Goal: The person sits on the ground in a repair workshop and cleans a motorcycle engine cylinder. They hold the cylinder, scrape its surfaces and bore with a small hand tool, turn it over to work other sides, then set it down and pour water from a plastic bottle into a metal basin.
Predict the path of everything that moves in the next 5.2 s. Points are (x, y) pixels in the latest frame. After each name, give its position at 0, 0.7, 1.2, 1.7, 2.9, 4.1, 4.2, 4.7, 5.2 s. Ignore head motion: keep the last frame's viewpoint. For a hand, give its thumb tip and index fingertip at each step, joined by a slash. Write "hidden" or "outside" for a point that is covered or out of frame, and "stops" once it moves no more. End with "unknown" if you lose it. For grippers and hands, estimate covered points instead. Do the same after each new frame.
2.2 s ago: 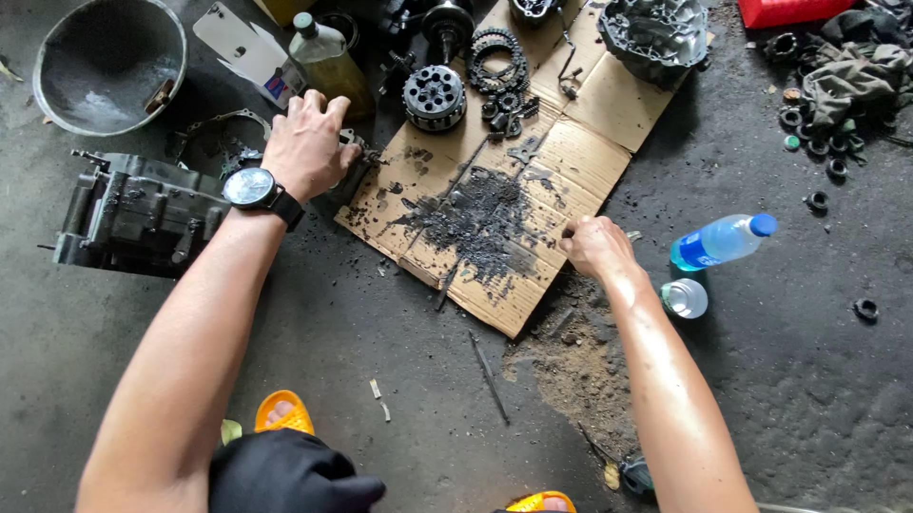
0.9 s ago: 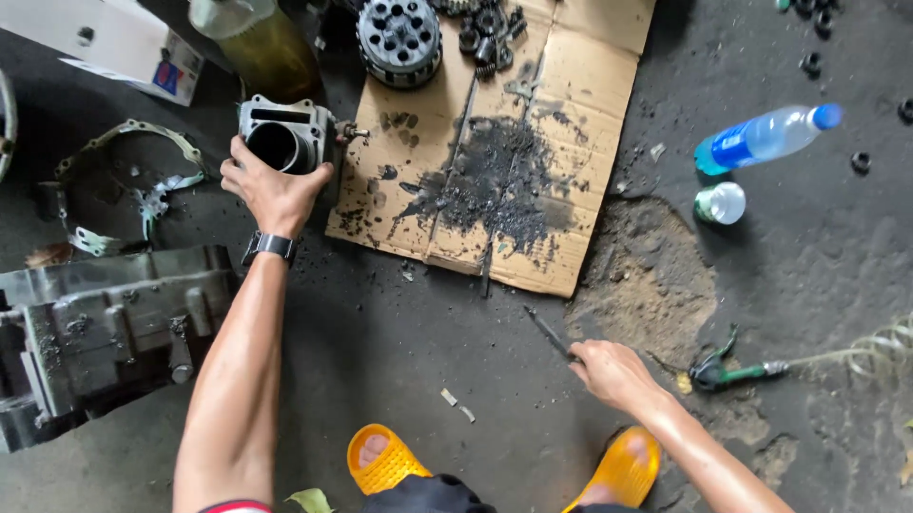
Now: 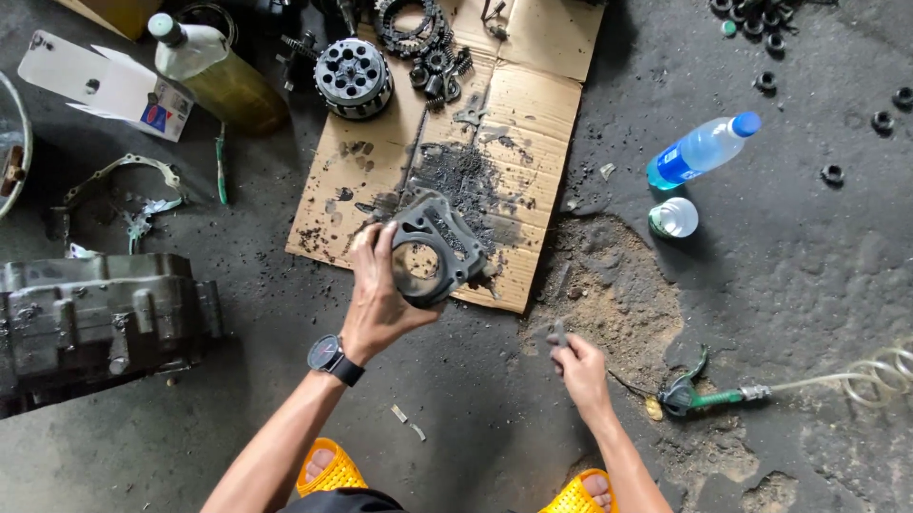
gray metal engine cylinder block: (431, 251) (461, 256) (503, 289) (512, 298) (552, 271) (506, 299) (514, 304) (494, 319) (439, 297)
thin metal scraper blade: (561, 342) (549, 298) (567, 259) (582, 264) (656, 202) (607, 244) (605, 265) (566, 250) (693, 283)
left hand: (441, 311)/(388, 222) (480, 322)/(388, 234) (494, 364)/(436, 253) (490, 373)/(438, 250) (424, 300)/(472, 258) (467, 342)/(440, 192) (470, 363)/(473, 193) (451, 377)/(445, 219) (408, 339)/(364, 218)
right hand: (556, 349)/(548, 343) (574, 297)/(548, 272) (549, 286)/(547, 246) (532, 283)/(553, 262) (614, 245)/(607, 231) (534, 312)/(568, 268) (529, 326)/(572, 274) (490, 318)/(531, 236) (678, 313)/(678, 270)

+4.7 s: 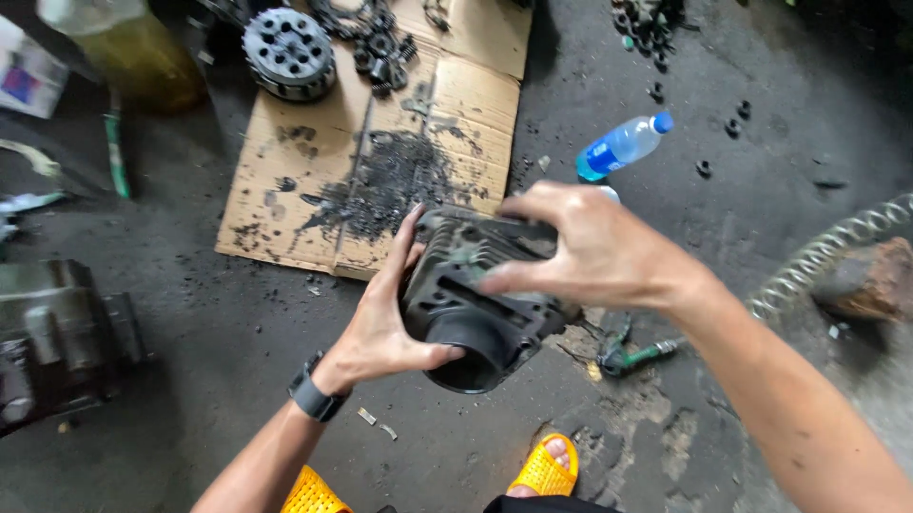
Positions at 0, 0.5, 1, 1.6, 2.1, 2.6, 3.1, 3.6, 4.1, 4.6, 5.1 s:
gray metal engine cylinder block: (482, 296) (429, 285) (433, 282) (435, 291) (435, 293) (438, 299) (439, 298) (442, 296) (440, 296) (435, 294) (433, 293)
thin metal scraper blade: (535, 225) (646, 248) (570, 291) (555, 290) (554, 300) (560, 316) (566, 319) (568, 325) (567, 331) (561, 333) (553, 332)
left hand: (461, 357)/(420, 204) (417, 326)/(331, 208) (424, 287)/(354, 226) (429, 298)/(345, 232) (428, 298)/(339, 231) (432, 305)/(340, 234) (436, 304)/(336, 233) (437, 306)/(337, 235) (438, 308)/(337, 237) (432, 306)/(336, 234) (429, 299)/(338, 233)
right hand: (491, 293)/(509, 214) (638, 266)/(635, 231) (582, 307)/(576, 285) (563, 300)/(562, 288) (564, 310)/(557, 295) (568, 325)/(561, 312) (574, 334)/(565, 315) (573, 336)/(565, 320) (573, 342)/(565, 327) (569, 341)/(559, 327) (559, 339)/(556, 328)

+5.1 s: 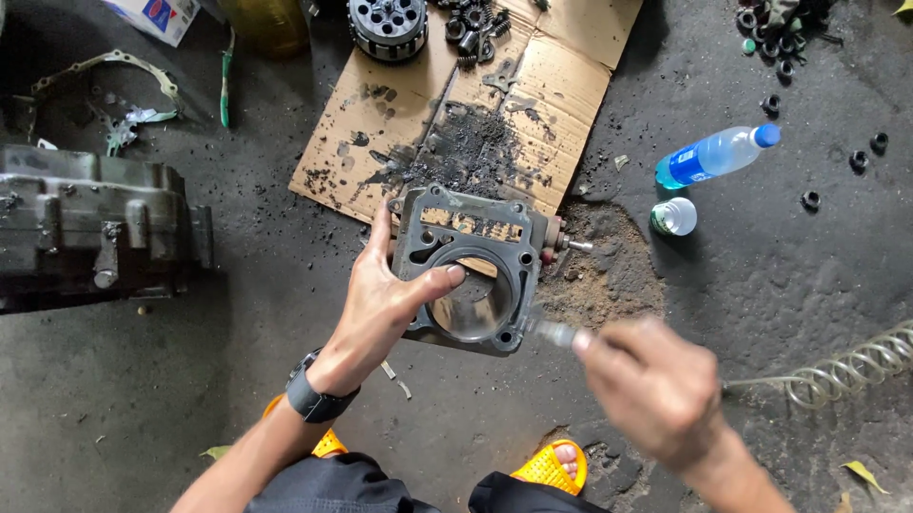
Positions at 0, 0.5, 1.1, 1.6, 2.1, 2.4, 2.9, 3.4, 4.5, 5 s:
gray metal engine cylinder block: (468, 269) (467, 264) (461, 256) (462, 254) (458, 251) (456, 254) (454, 256) (457, 255) (448, 229) (465, 205)
thin metal scraper blade: (581, 341) (579, 339) (579, 327) (580, 324) (576, 325) (581, 305) (577, 312) (577, 308) (579, 302) (554, 243)
left hand: (458, 271)/(395, 192) (460, 266)/(404, 189) (454, 259)/(376, 192) (456, 260)/(380, 186) (448, 255)/(379, 189) (448, 257)/(375, 192) (447, 256)/(391, 189) (448, 257)/(387, 192) (433, 238)/(394, 186) (441, 226)/(386, 184)
right hand: (586, 350)/(584, 336) (584, 350)/(582, 338) (581, 333)/(579, 327) (580, 334)/(575, 323) (580, 333)/(577, 321) (583, 319)/(589, 308) (580, 325)/(587, 315) (579, 316)/(578, 303) (548, 287)/(543, 267) (529, 240)/(526, 222)

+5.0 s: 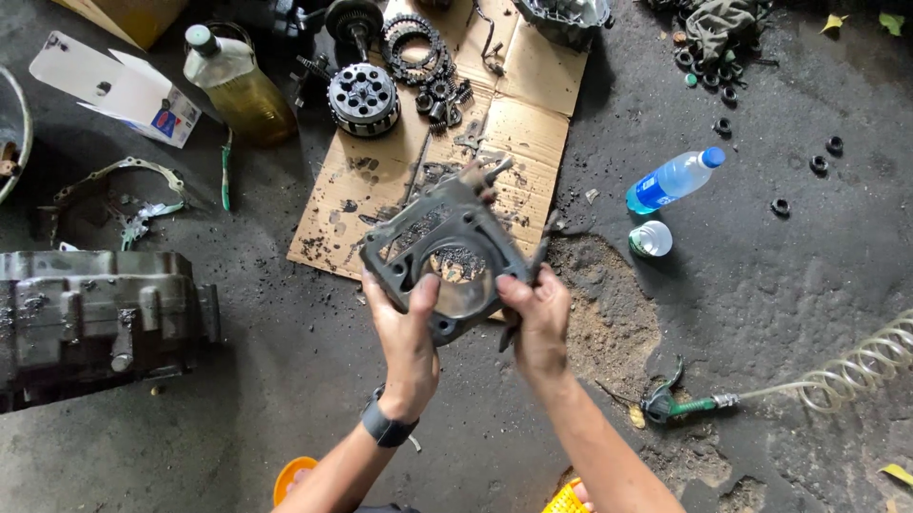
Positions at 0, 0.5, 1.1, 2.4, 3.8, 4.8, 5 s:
gray metal engine cylinder block: (445, 259) (476, 316) (447, 311) (460, 324) (467, 322) stops
thin metal scraper blade: (529, 282) (554, 286) (540, 302) (552, 308) (561, 347) stops
left hand: (422, 280)/(377, 249) (462, 329)/(450, 285) (423, 313)/(427, 292) (443, 329)/(438, 300) (452, 328)/(447, 285) (459, 334)/(441, 272) (458, 333)/(447, 289)
right hand: (505, 282)/(504, 267) (515, 295)/(515, 280) (552, 327)/(546, 300) (559, 333)/(551, 314) (568, 348)/(567, 336) (573, 349)/(574, 343) (567, 361)/(569, 349)

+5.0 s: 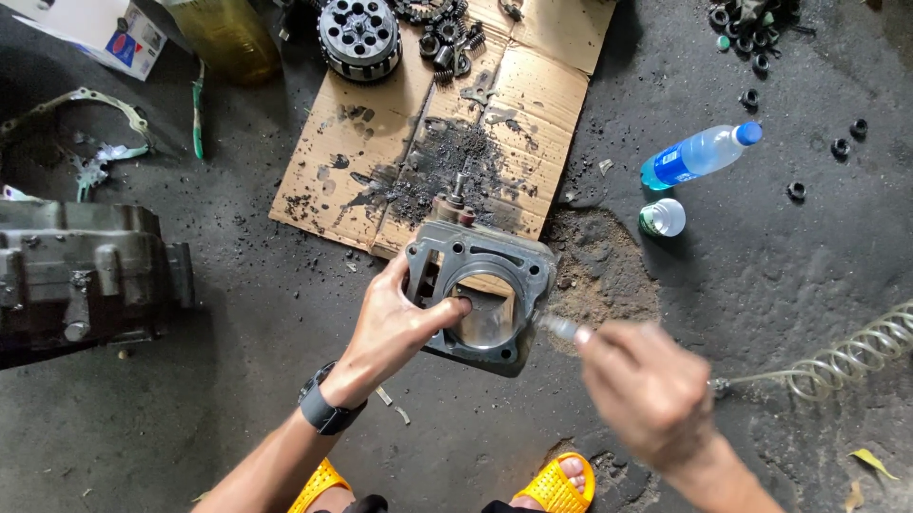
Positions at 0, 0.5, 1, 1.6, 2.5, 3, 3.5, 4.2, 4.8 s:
gray metal engine cylinder block: (479, 296) (476, 295) (472, 289) (472, 290) (467, 282) (443, 251) (440, 252) (445, 255) (445, 257)
thin metal scraper blade: (582, 335) (573, 341) (564, 344) (577, 316) (556, 349) (557, 318) (506, 309) (520, 301) (527, 297)
left hand: (464, 306)/(451, 255) (462, 301)/(451, 248) (459, 293)/(451, 256) (460, 295)/(451, 259) (456, 286)/(442, 249) (436, 262)/(430, 246) (432, 266)/(419, 248) (437, 272)/(424, 253) (441, 276)/(430, 260)
right hand: (587, 344)/(591, 332) (578, 350)/(581, 336) (570, 349)/(572, 335) (580, 337)/(579, 327) (561, 343)/(561, 337) (564, 346)/(569, 322) (516, 327)/(509, 307) (528, 319)/(520, 305) (532, 317)/(525, 301)

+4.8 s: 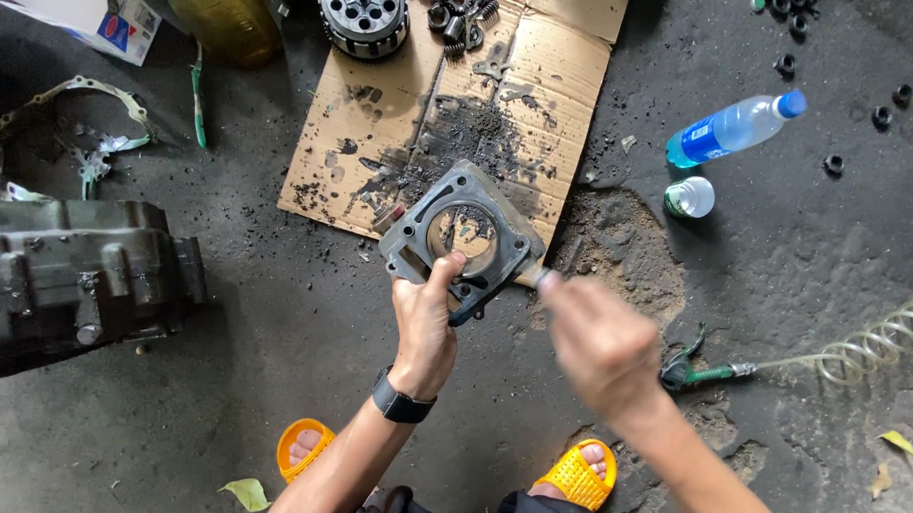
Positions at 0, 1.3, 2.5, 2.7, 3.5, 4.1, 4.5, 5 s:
thin metal scraper blade: (548, 282) (547, 283) (546, 282) (551, 279) (533, 291) (516, 306) (498, 325) (506, 316)
left hand: (457, 261)/(444, 244) (455, 256)/(451, 245) (457, 258)/(436, 236) (455, 260)/(443, 237) (455, 255)/(435, 232) stops
right hand: (553, 302)/(546, 286) (549, 305)/(542, 290) (546, 308)/(540, 290) (548, 305)/(540, 289) (530, 325)/(524, 302) (527, 330)/(520, 304) (524, 329)/(516, 313) (526, 334)/(517, 312)

